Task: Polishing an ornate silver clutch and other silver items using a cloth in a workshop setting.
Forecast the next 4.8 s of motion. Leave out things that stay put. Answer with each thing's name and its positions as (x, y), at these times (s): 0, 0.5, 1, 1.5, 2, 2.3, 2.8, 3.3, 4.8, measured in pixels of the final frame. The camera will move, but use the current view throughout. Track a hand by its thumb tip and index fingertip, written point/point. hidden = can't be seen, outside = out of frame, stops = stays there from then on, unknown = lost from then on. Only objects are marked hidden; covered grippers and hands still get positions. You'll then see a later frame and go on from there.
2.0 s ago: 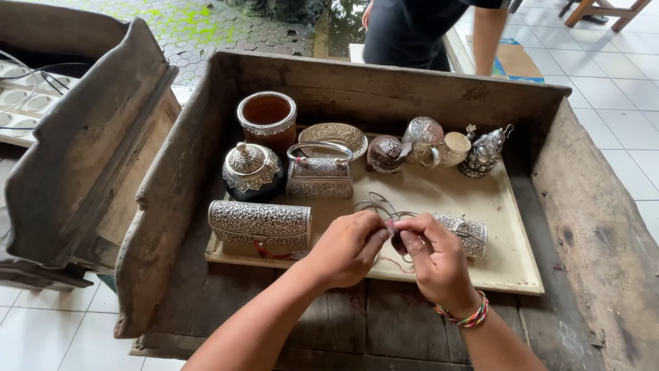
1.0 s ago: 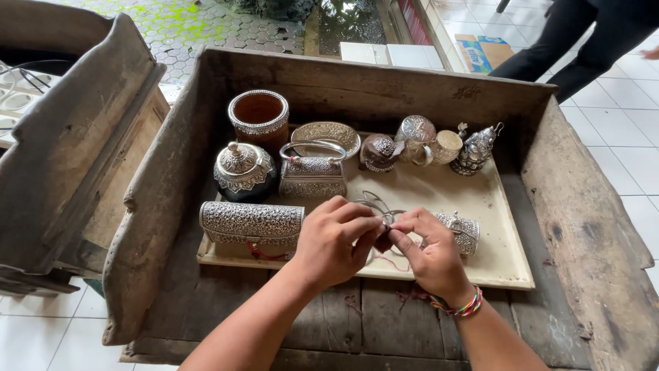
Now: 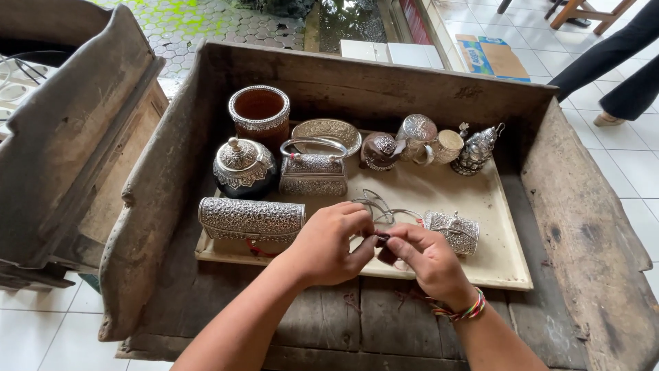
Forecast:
small maroon polishing cloth: (386, 248) (386, 247) (392, 250) (381, 247) (388, 245) (391, 244) (387, 252) (410, 249) (407, 271)
left hand: (373, 240)/(365, 238) (374, 237)/(366, 237) (378, 237)/(370, 242) (372, 229)/(373, 238) (376, 233)/(377, 241) (377, 232)/(370, 237) (379, 242)/(370, 250) (318, 197)/(319, 209) (404, 257)/(378, 266)
right hand: (390, 242)/(375, 237) (392, 242)/(387, 239) (396, 230)/(393, 230) (382, 236)/(377, 234) (392, 229)/(389, 226) (382, 236)/(378, 237) (385, 245)/(373, 254) (408, 233)/(404, 254) (402, 258)/(407, 279)

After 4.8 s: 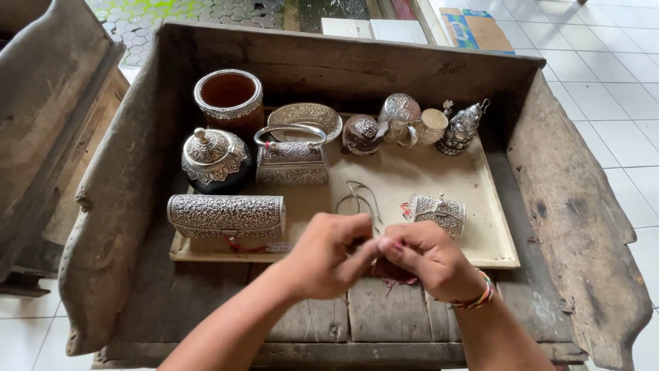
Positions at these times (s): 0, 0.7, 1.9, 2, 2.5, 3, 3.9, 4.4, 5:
silver snake chain: (364, 206) (378, 215) (390, 224) (373, 205) (390, 209) (367, 204) (374, 205) (384, 233) (315, 212)
small maroon polishing cloth: (391, 260) (405, 256) (416, 242) (403, 252) (445, 226) (446, 223) (455, 220) (406, 246) (398, 236)
left hand: (388, 245)/(361, 256) (375, 235)/(358, 245) (392, 248)/(398, 214) (385, 249)/(375, 243) (349, 201)/(354, 183) (343, 213)/(330, 215) (343, 196)/(322, 217) (375, 231)/(354, 247) (378, 238)/(384, 230)
right hand: (385, 247)/(392, 268) (400, 236)/(403, 258) (410, 230)/(396, 234) (396, 233)/(395, 251) (448, 202)/(449, 225) (446, 203)/(446, 224) (455, 197)/(455, 223) (396, 233)/(398, 258) (393, 223)/(392, 244)

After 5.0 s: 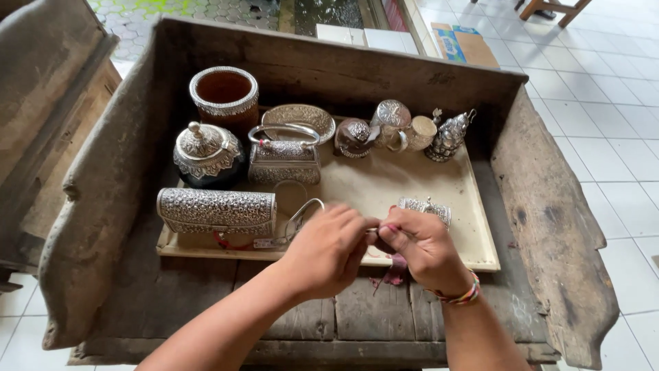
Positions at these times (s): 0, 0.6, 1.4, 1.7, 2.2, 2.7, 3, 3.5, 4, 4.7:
silver snake chain: (309, 211) (350, 207) (358, 226) (347, 235) (354, 231) (365, 255) (363, 261) (359, 270) stops
small maroon polishing cloth: (388, 237) (427, 213) (379, 232) (380, 238) (373, 236) (370, 241) (367, 245) (364, 234) (360, 236) (357, 235)
left hand: (370, 239)/(375, 231) (354, 206)/(360, 204) (366, 224)/(373, 208) (367, 226)/(377, 224) (364, 222)/(369, 225) (364, 230)/(372, 222) (362, 232)/(360, 230) (355, 225)/(358, 221) stops
right hand: (384, 225)/(383, 245) (438, 189)/(429, 195) (385, 217)/(383, 211) (379, 223)/(379, 220) (379, 219)/(378, 214) (372, 237)/(367, 229) (369, 242)/(362, 249) (367, 229)/(358, 238) (359, 231)/(353, 215) (357, 234)/(346, 228)

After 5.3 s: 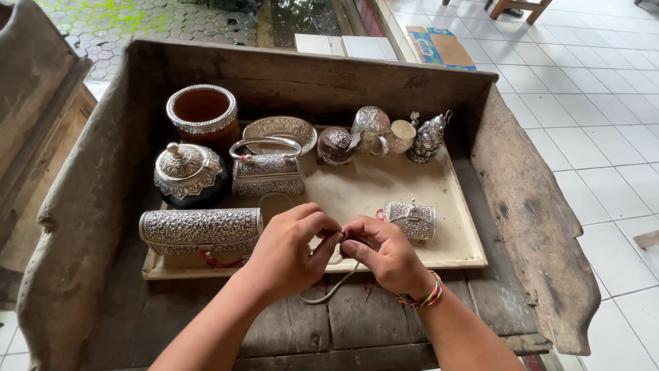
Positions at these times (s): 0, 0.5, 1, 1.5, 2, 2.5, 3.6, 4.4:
silver snake chain: (340, 279) (330, 285) (330, 287) (344, 280) (337, 279) (336, 279) (338, 285) (342, 293)
small maroon polishing cloth: (345, 244) (349, 254) (343, 251) (346, 238) (354, 222) (350, 223) (345, 226) (340, 243)
left hand: (335, 237)/(336, 232) (320, 242)/(318, 239) (323, 228)/(316, 234) (329, 228)/(318, 230) (339, 225)/(333, 228) (337, 220)/(335, 223) (335, 226)/(331, 226) (337, 226)/(327, 234)
right hand: (341, 242)/(334, 242) (350, 245)/(346, 259) (343, 246)/(331, 237) (350, 233)/(338, 225) (348, 230)/(349, 217) (349, 223)/(348, 216) (345, 229)/(340, 220) (338, 228)/(338, 230)

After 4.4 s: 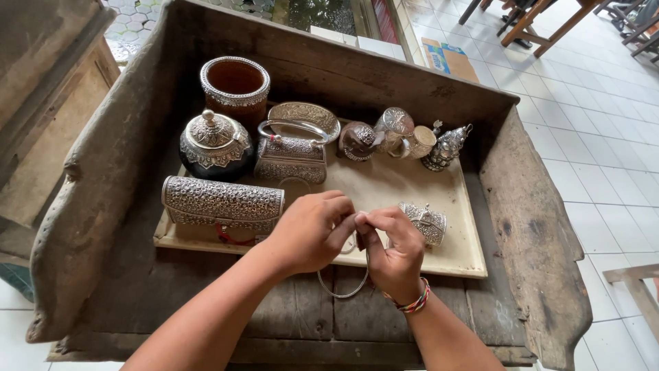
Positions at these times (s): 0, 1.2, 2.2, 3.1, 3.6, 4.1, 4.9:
silver snake chain: (357, 284) (357, 283) (328, 284) (322, 271) (323, 270) (321, 266) (333, 283)
small maroon polishing cloth: (361, 236) (366, 243) (340, 234) (342, 235) (341, 227) (347, 221) (343, 234)
left hand: (359, 219)/(347, 225) (360, 224)/(344, 233) (338, 225)/(316, 228) (332, 222)/(343, 215) (324, 215)/(322, 225) (325, 211)/(329, 208) (338, 232)/(321, 236)
right hand: (361, 221)/(360, 222) (366, 229)/(362, 230) (335, 228)/(333, 224) (341, 228)/(338, 218) (334, 223)/(333, 217) (339, 221)/(345, 210) (340, 236)/(336, 228)

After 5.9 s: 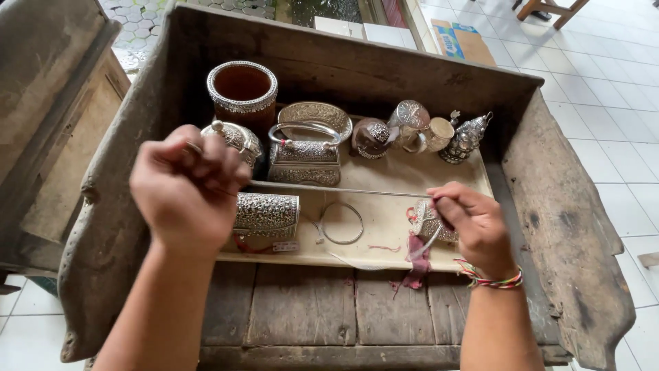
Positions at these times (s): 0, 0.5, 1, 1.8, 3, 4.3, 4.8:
silver snake chain: (342, 192) (374, 258) (389, 219) (365, 217) (374, 236) (393, 180) (374, 203)
small maroon polishing cloth: (436, 203) (385, 242) (473, 204) (448, 214) (385, 238) (469, 179) (392, 209)
left hand: (181, 147)/(184, 168) (376, 242)/(352, 257) (335, 193)/(326, 155) (329, 207)/(315, 158) (371, 242)/(362, 249) (425, 146)/(411, 166) (379, 193)/(372, 184)
right hand: (441, 201)/(428, 198) (389, 243)/(379, 244) (481, 198)/(468, 195) (450, 210)/(445, 206) (387, 235)/(380, 233) (475, 176)/(470, 169) (385, 205)/(381, 203)

